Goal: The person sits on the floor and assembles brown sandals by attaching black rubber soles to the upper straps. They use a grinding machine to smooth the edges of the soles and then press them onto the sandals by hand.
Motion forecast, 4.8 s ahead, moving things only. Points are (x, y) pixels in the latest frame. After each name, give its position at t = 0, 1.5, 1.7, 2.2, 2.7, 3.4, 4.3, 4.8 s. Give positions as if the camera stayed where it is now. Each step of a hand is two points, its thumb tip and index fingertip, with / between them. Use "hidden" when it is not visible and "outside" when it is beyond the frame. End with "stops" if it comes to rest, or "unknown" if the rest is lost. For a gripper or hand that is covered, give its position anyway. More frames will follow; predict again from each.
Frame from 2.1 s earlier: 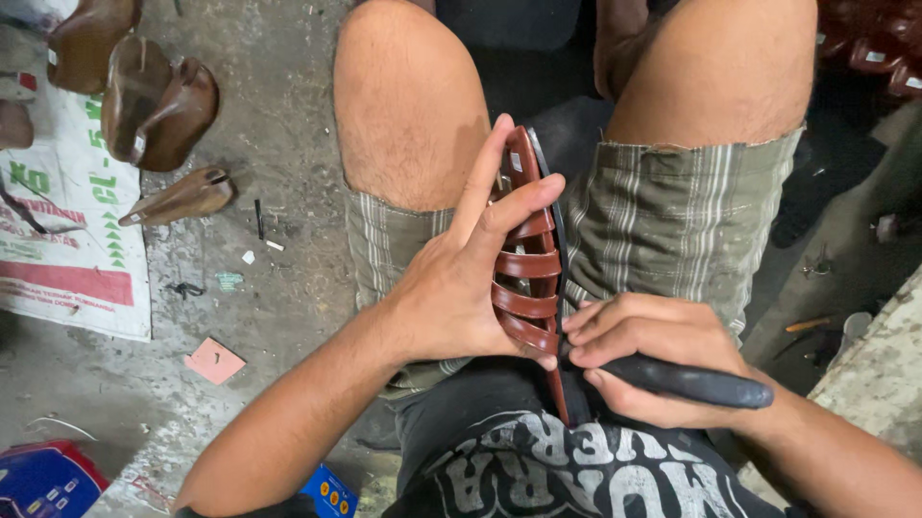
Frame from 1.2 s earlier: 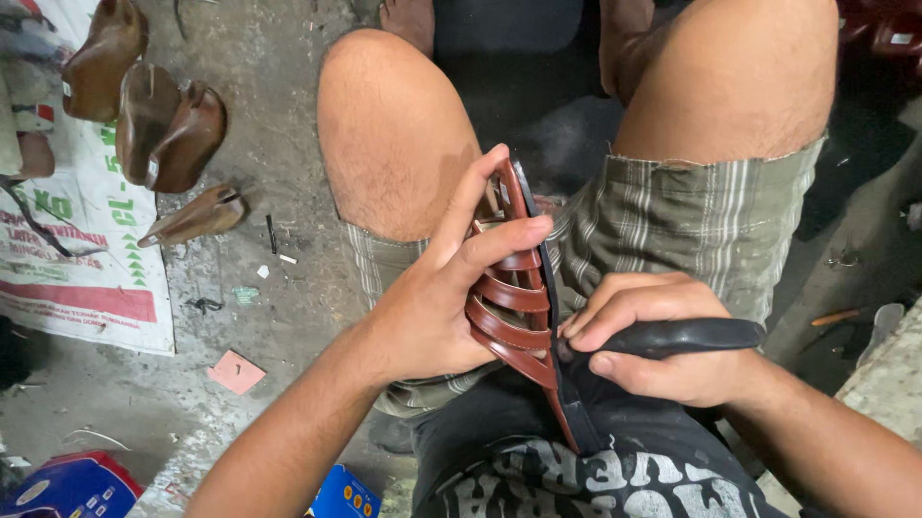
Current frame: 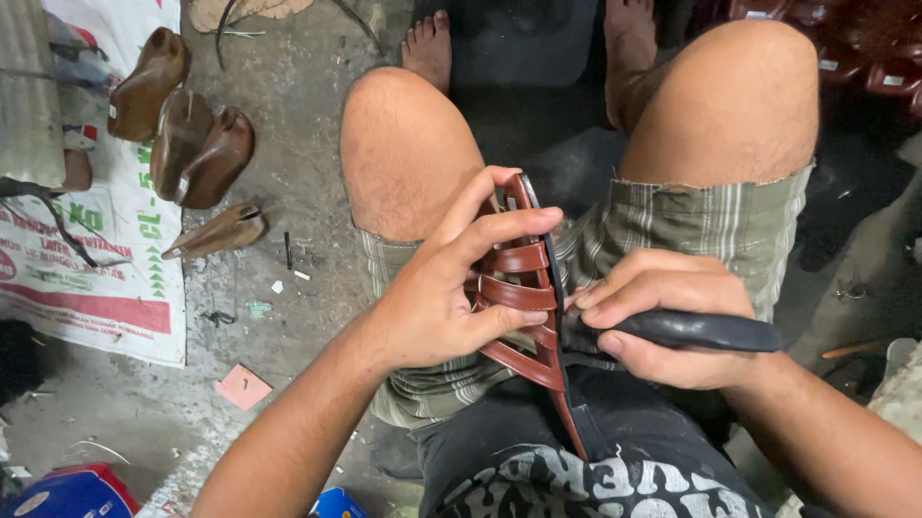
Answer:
brown strappy sandal with black sole: (530, 309) (530, 337) (532, 340) (541, 310) (554, 329) (548, 353) (551, 371) (551, 370)
black-handled trimming knife: (678, 329) (684, 282) (686, 289) (737, 294) (754, 357) (764, 346) (705, 419) (690, 405)
left hand: (533, 323)/(549, 222) (533, 294)/(536, 192) (545, 299)/(542, 197) (555, 315)/(546, 190) (569, 351)/(583, 255) (572, 329)/(589, 293) (569, 430)/(604, 345) (575, 430)/(612, 343)
right hand: (604, 342)/(597, 321) (605, 311)/(593, 295) (605, 310)/(596, 294) (644, 312)/(631, 290) (640, 361)/(634, 345) (652, 366)/(639, 345) (629, 429)/(620, 416) (632, 431)/(618, 414)

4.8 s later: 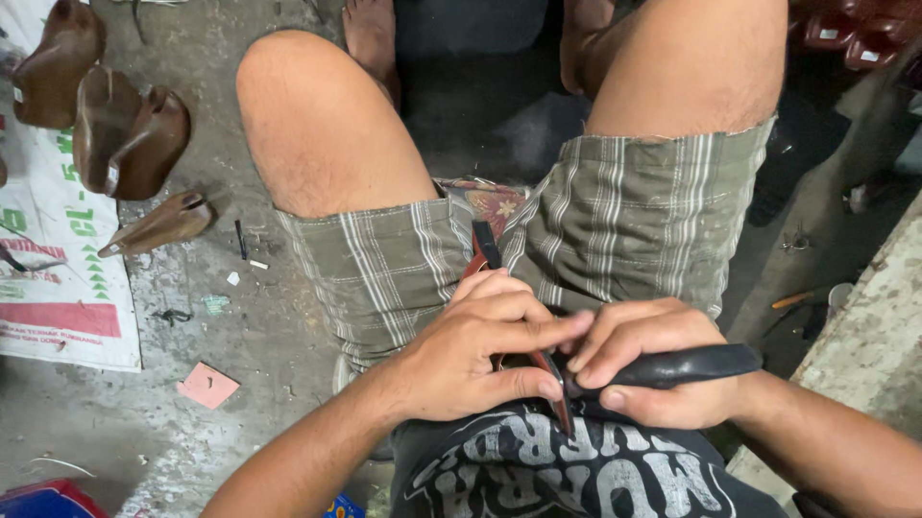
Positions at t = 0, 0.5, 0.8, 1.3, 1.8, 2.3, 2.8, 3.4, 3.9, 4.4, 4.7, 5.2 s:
brown strappy sandal with black sole: (527, 345) (525, 322) (528, 279) (509, 277) (515, 284) (517, 283) (519, 285) (526, 302) (534, 302) (550, 310) (545, 320) (559, 318)
black-handled trimming knife: (668, 367) (675, 311) (671, 355) (676, 360) (680, 371) (674, 346) (677, 348) (683, 343) (691, 329) (708, 330) (699, 329) (709, 308)
left hand: (555, 404)/(586, 312) (574, 399)/(539, 196) (573, 331)/(467, 167) (534, 371)/(511, 206) (536, 392)/(523, 221) (544, 395)/(536, 243) (544, 382)/(536, 252) (543, 381)/(539, 294) (546, 365)/(550, 291) (525, 353)/(496, 180) (537, 357)/(520, 217) (553, 337)/(543, 188)
right hand: (613, 399)/(598, 383) (601, 371)/(580, 333) (589, 345)/(602, 297) (611, 379)/(602, 364) (608, 394)/(600, 382) (597, 387)/(588, 377) (599, 378)/(591, 365) (607, 381)/(598, 368) (613, 368)/(600, 351) (634, 375)/(622, 359) (639, 374)/(623, 356) (636, 355)/(623, 341)

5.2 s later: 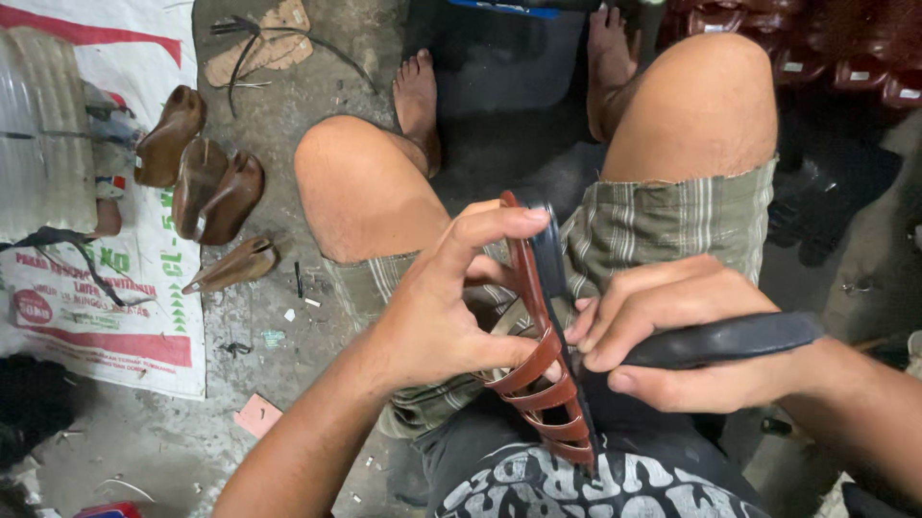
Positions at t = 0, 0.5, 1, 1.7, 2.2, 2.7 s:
brown strappy sandal with black sole: (547, 340) (560, 362) (576, 368) (634, 257) (619, 241) (612, 237)
black-handled trimming knife: (706, 342) (716, 348) (723, 329) (685, 340) (666, 345) (666, 345)
left hand: (545, 358)/(535, 223) (550, 370)/(543, 255) (568, 368)/(569, 274) (713, 310)/(881, 211) (552, 245)/(557, 216) (568, 238)/(572, 214)
right hand: (621, 380)/(608, 366) (635, 387)/(619, 375) (638, 384)/(621, 370) (774, 302)/(752, 230) (738, 220)/(708, 228) (722, 204)/(689, 232)

